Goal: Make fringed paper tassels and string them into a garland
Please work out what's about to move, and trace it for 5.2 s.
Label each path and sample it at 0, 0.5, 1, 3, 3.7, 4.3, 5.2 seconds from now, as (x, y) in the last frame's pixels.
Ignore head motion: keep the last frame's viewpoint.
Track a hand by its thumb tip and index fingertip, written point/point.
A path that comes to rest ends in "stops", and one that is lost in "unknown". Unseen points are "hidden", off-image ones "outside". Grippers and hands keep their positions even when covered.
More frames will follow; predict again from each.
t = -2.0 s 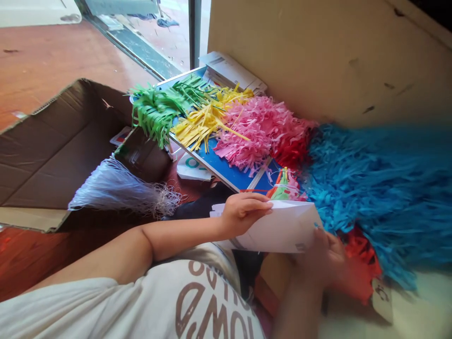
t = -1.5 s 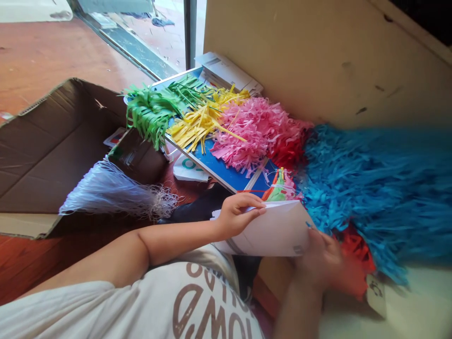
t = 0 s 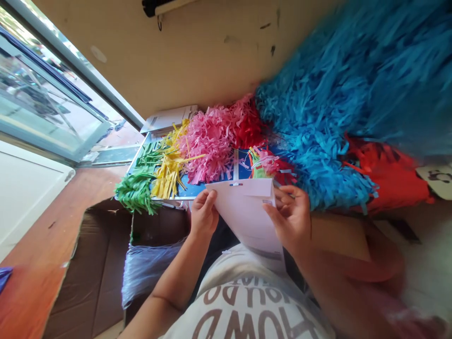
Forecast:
white printed packaging envelope: (251, 215) (248, 217) (258, 220) (310, 255) (328, 268) (306, 247) (291, 210)
tan backing sheet: (339, 236) (339, 236) (339, 236) (396, 245) (348, 242) (330, 220) (308, 179)
left hand: (215, 192)/(216, 192) (213, 199)/(213, 200) (223, 204)/(223, 204) (281, 234)/(298, 245) (310, 245)/(316, 252) (297, 223)/(301, 226) (278, 204)/(276, 209)
right hand: (265, 205)/(277, 188) (269, 220)/(273, 210) (274, 205)/(272, 195) outside/(443, 271) (382, 246)/(364, 230) (357, 223)/(357, 228) (288, 207)/(293, 212)

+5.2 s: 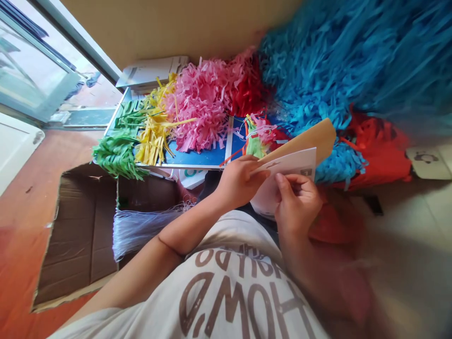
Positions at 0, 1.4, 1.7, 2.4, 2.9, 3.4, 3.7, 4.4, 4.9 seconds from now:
white printed packaging envelope: (281, 177) (269, 186) (270, 210) (255, 200) (258, 176) (231, 190) (235, 192) (251, 165) (242, 185)
tan backing sheet: (305, 145) (311, 143) (300, 145) (295, 212) (292, 252) stops
left hand: (269, 171)/(266, 177) (260, 171)/(244, 178) (251, 174)/(240, 174) (229, 174)/(228, 173) (235, 157)/(232, 156) (227, 183)/(223, 184) (227, 186)/(224, 186) (228, 169)/(231, 169) (225, 174)/(222, 171)
right hand: (279, 173)/(283, 180) (259, 202)/(268, 180) unknown

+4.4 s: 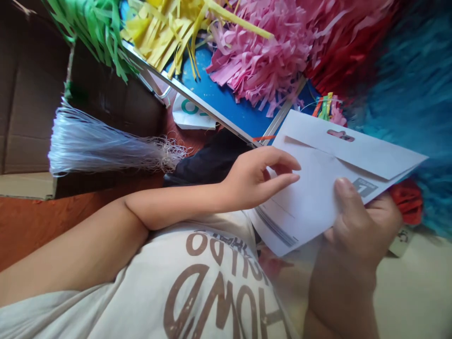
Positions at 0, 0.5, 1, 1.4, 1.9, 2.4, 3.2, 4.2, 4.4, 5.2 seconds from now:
white printed packaging envelope: (318, 179) (289, 194) (278, 193) (277, 192) (276, 192) (276, 191) (275, 182) (299, 181) (298, 184) (301, 188)
left hand: (305, 176)/(298, 172) (279, 169)/(274, 160) (271, 171)/(261, 168) (269, 172)/(259, 169) (268, 172)/(260, 169) (268, 171)/(258, 170) (265, 167)/(252, 167) (270, 173)/(244, 181) (274, 176)/(244, 184) (277, 181)/(247, 192)
right hand: (337, 178)/(349, 164) (298, 186)/(308, 174) (424, 201)/(326, 226) (424, 185)/(322, 211) (430, 197)/(323, 213) (430, 192)/(324, 205) (337, 188)/(302, 188) (274, 184)/(272, 183) (270, 182)/(267, 185) (275, 187)/(271, 192)

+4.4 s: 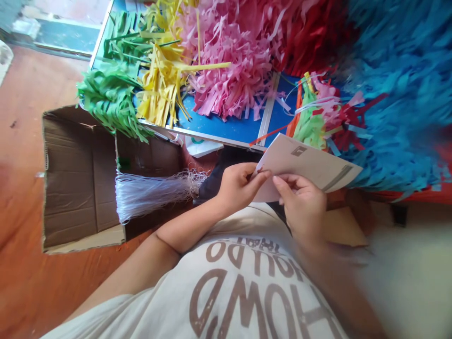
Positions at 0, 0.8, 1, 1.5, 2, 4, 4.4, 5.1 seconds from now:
white printed packaging envelope: (304, 169) (308, 172) (311, 173) (294, 199) (289, 199) (268, 121) (268, 121) (262, 114)
multicolored tassel bundle: (318, 113) (318, 113) (318, 113) (318, 113) (318, 113) outside (427, 148) (409, 201)
left hand: (272, 171)/(249, 187) (276, 174)/(254, 193) (277, 177)/(260, 193) (281, 191)/(248, 187) (290, 189)/(252, 181) (370, 156)/(372, 165) (422, 171)/(379, 157) (292, 182)/(301, 156)
right hand: (274, 177)/(275, 180) (281, 180)/(281, 186) (281, 178)/(282, 184) (329, 200)/(327, 191) (318, 201)/(314, 194) unknown

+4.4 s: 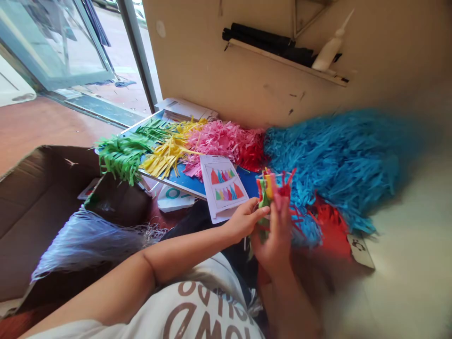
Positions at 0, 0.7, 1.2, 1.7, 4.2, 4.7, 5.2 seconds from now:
white printed packaging envelope: (224, 186) (225, 183) (227, 180) (230, 182) (234, 204) stops
multicolored tassel bundle: (274, 202) (298, 242) (236, 226) (243, 239) hidden hidden hidden
left hand: (270, 208)/(267, 207) (239, 226)/(245, 210) (234, 202)/(236, 189) (237, 206)/(240, 193) (229, 176)/(221, 177) unknown
right hand: (258, 226)/(276, 203) (252, 230)/(252, 222) (234, 228)/(247, 213) (248, 233)/(246, 221) unknown

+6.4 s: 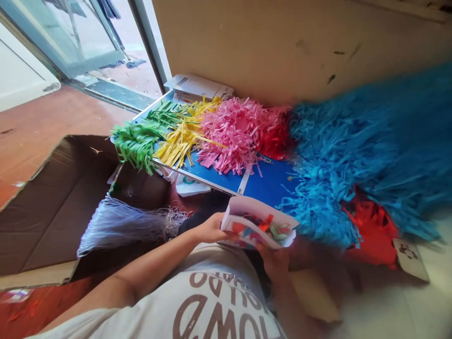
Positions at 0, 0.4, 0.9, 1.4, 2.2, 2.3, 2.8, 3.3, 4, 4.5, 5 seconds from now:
white printed packaging envelope: (258, 226) (249, 215) (257, 217) (257, 221) (253, 214) (252, 213) (250, 213) (253, 209) (250, 214) (251, 213) (246, 215)
multicolored tassel bundle: (265, 229) (260, 203) (269, 208) (267, 207) (264, 204) (266, 203) (262, 199) (268, 199) (271, 207) (265, 203) (260, 201)
left hand: (238, 239)/(244, 229) (237, 224)/(235, 217) (243, 225)/(240, 215) (244, 237)/(244, 226) (252, 189)/(255, 185) (249, 186)/(252, 186) (246, 179)/(244, 180) (245, 184)/(255, 175) (244, 198)/(236, 184) (245, 195)/(238, 193) (241, 194)/(245, 189)
right hand: (256, 241)/(259, 232) (253, 235)/(257, 229) (267, 237)/(289, 219) (245, 237)/(259, 223) (275, 199)/(274, 196) (276, 198)/(273, 195) (275, 195)/(270, 190) (279, 190)/(278, 184) (268, 218)/(283, 208) (273, 209)/(275, 205) (273, 212)/(277, 199)

